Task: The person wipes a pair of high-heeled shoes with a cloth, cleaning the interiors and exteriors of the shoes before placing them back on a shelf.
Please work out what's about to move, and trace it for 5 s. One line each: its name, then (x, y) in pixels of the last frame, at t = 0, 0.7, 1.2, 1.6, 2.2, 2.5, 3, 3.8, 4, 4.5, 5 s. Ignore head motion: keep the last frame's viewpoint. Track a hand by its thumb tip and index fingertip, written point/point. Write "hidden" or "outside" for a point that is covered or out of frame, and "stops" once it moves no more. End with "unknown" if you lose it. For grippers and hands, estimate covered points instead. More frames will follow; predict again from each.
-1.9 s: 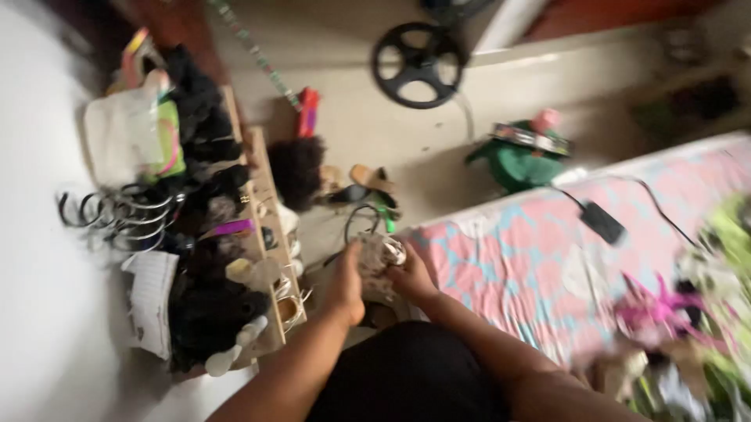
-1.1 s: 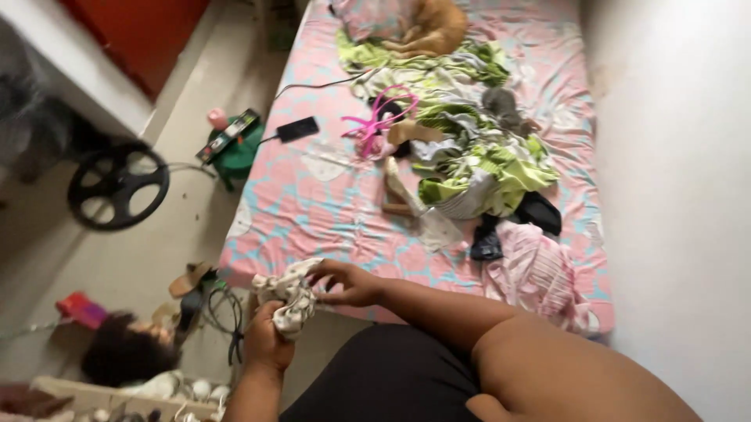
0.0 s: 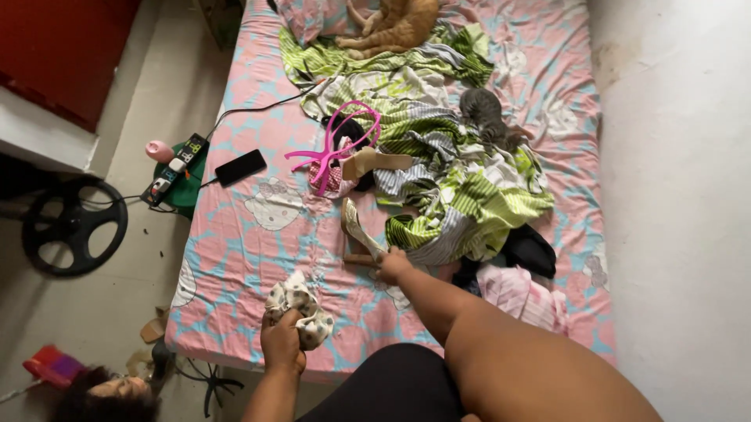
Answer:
cream polka-dot cloth: (299, 309) (331, 326) (303, 374) outside outside hidden outside outside outside outside outside
gold high-heeled shoe: (361, 234) (340, 241) (227, 316) outside outside outside outside outside outside outside outside
left hand: (296, 311)/(286, 298) (318, 314)/(311, 300) (255, 329)/(275, 316) outside outside outside outside outside outside outside outside
right hand: (375, 275)/(376, 260) (337, 251)/(339, 242) (264, 361)/(255, 350) outside outside unknown

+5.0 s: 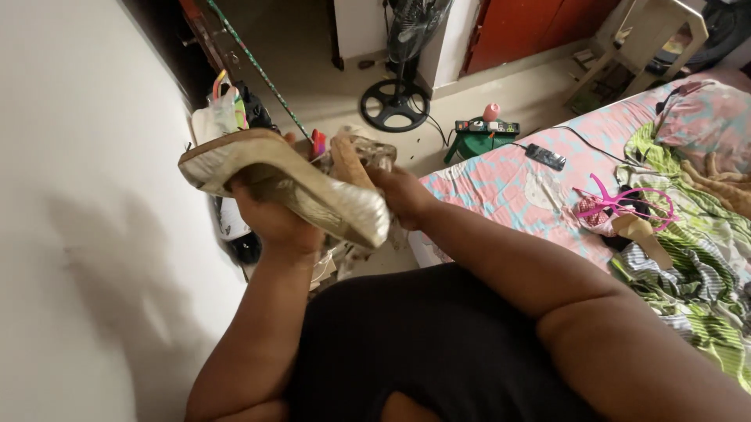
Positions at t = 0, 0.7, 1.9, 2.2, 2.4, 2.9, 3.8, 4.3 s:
cream polka-dot cloth: (370, 158) (375, 215) (400, 247) (337, 282) (314, 289) (282, 309) (325, 335) (374, 307)
gold high-heeled shoe: (293, 185) (312, 186) (357, 168) (369, 162) (365, 160) (355, 178) (351, 269) (387, 258)
left hand: (234, 171)/(263, 136) (272, 199)/(303, 180) (324, 234)/(307, 220) (214, 301)/(220, 287) (207, 302)/(212, 281) (159, 327)/(183, 304) (306, 299)/(311, 307) (365, 296)/(353, 291)
right hand: (370, 164)/(352, 165) (376, 219)/(384, 181) (432, 170)/(418, 161) (437, 171)/(427, 167) (432, 179)/(423, 172) (418, 178)/(409, 172) (389, 244)/(381, 231) (408, 223)/(399, 214)

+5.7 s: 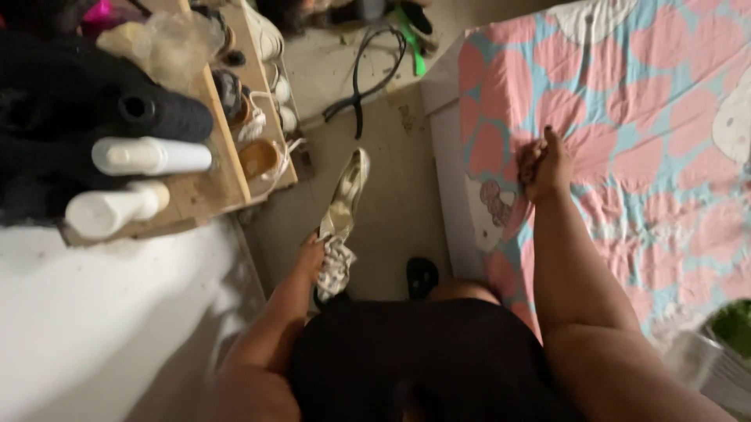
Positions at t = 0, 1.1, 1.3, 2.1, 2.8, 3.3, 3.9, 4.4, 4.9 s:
cream polka-dot cloth: (333, 267) (334, 225) (333, 215) (355, 228) stops
gold high-heeled shoe: (345, 197) (375, 194) (382, 177) (377, 165) (371, 164) (368, 160) (370, 161) (374, 152) (332, 148)
gold high-heeled shoe: hidden hidden hidden hidden (320, 190) (310, 160) (312, 162) (320, 166) (310, 179)
left hand: (329, 237)/(330, 232) (351, 205)/(350, 192) (329, 191)/(334, 198) (286, 155)/(271, 149) (317, 175)/(301, 169) (309, 168)/(292, 159) (309, 167)/(303, 158) (331, 183)/(308, 163) (331, 201)/(308, 187)
right hand: (548, 132)/(542, 158) (397, 182)/(398, 171) (405, 167)/(408, 159) (403, 156)/(404, 152) (398, 156)/(400, 152) (396, 153)/(396, 150) (398, 152)/(399, 151) (394, 153)/(397, 144) (335, 149)/(343, 140)

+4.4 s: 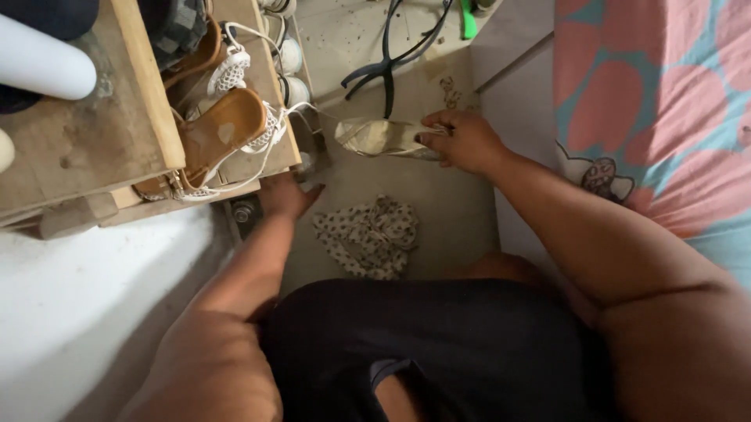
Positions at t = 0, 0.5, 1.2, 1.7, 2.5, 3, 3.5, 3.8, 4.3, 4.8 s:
gold high-heeled shoe: (385, 138) (322, 133) (313, 162) hidden hidden hidden hidden hidden hidden hidden
gold high-heeled shoe: (305, 162) (289, 182) (266, 210) (278, 202) (321, 210) (329, 210) (327, 209) (324, 210) (328, 189) (297, 188)
left hand: (322, 188)/(287, 156) (320, 216)/(289, 193) (304, 212)/(302, 205) (309, 209)/(309, 200) (296, 192)/(288, 183) (306, 199)/(289, 183) (306, 223)/(310, 196) (300, 259)/(307, 220) (289, 209)/(295, 201) (257, 190)/(247, 182)
right hand: (420, 138)/(425, 124) (325, 135)/(340, 120) (305, 162)/(308, 141) (303, 157)/(306, 148) (295, 174)/(300, 153) (296, 146)/(295, 137) (359, 241)/(353, 218) (357, 237)/(345, 207) (364, 228)/(369, 181) (310, 183)/(305, 169)

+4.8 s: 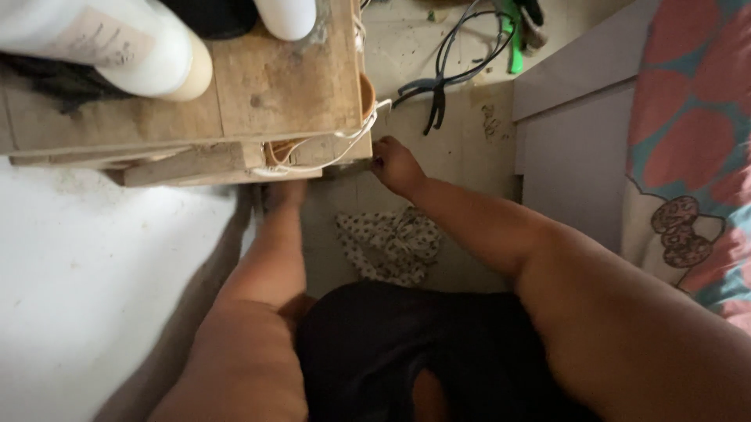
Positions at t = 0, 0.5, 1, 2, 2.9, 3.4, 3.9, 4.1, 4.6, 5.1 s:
left hand: (300, 168)/(288, 160) (319, 181)/(309, 163) (340, 203)/(307, 181) (323, 164)/(307, 149) (311, 176)/(297, 167) (310, 178)/(301, 172) (317, 189)/(297, 161) (321, 195)/(302, 170) (307, 162)/(289, 150) (320, 181)/(311, 162)
right hand: (372, 163)/(367, 149) (363, 172)/(361, 162) (374, 161)/(365, 148) (358, 165)/(351, 149) (364, 138)/(360, 122) (364, 136)/(360, 129) (366, 192)/(374, 149) (413, 227)/(407, 203) (401, 233)/(395, 197) (349, 161)/(343, 153)

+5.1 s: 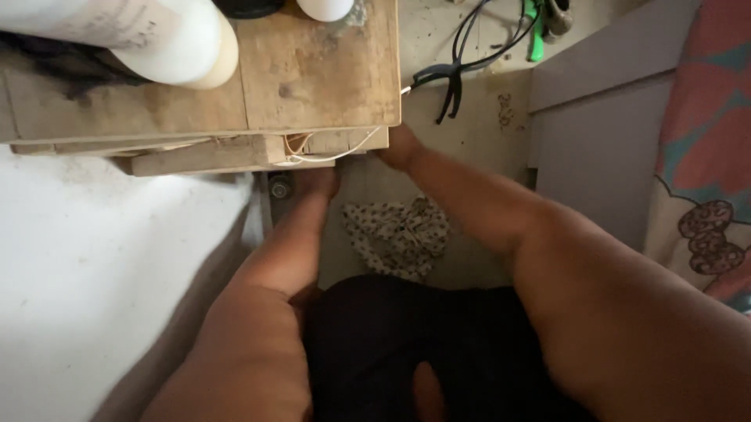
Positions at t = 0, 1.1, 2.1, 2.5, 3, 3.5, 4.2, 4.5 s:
gold high-heeled shoe: (357, 158) (353, 155) (386, 155) (387, 126) (377, 159) (394, 140) (390, 124) (395, 126)
left hand: (330, 162)/(321, 141) (331, 156)/(309, 137) (381, 86)/(367, 64) (339, 141)/(333, 125) (329, 143)/(322, 136) (349, 165)/(336, 143) (348, 153)/(337, 133) (349, 155)/(335, 130)
right hand: (363, 142)/(357, 133) (364, 160)/(368, 153) (395, 166)/(396, 137) (358, 146)/(358, 129) (384, 173)/(402, 134) (393, 147)/(403, 126) (394, 120)/(393, 107) (417, 119)/(414, 105)

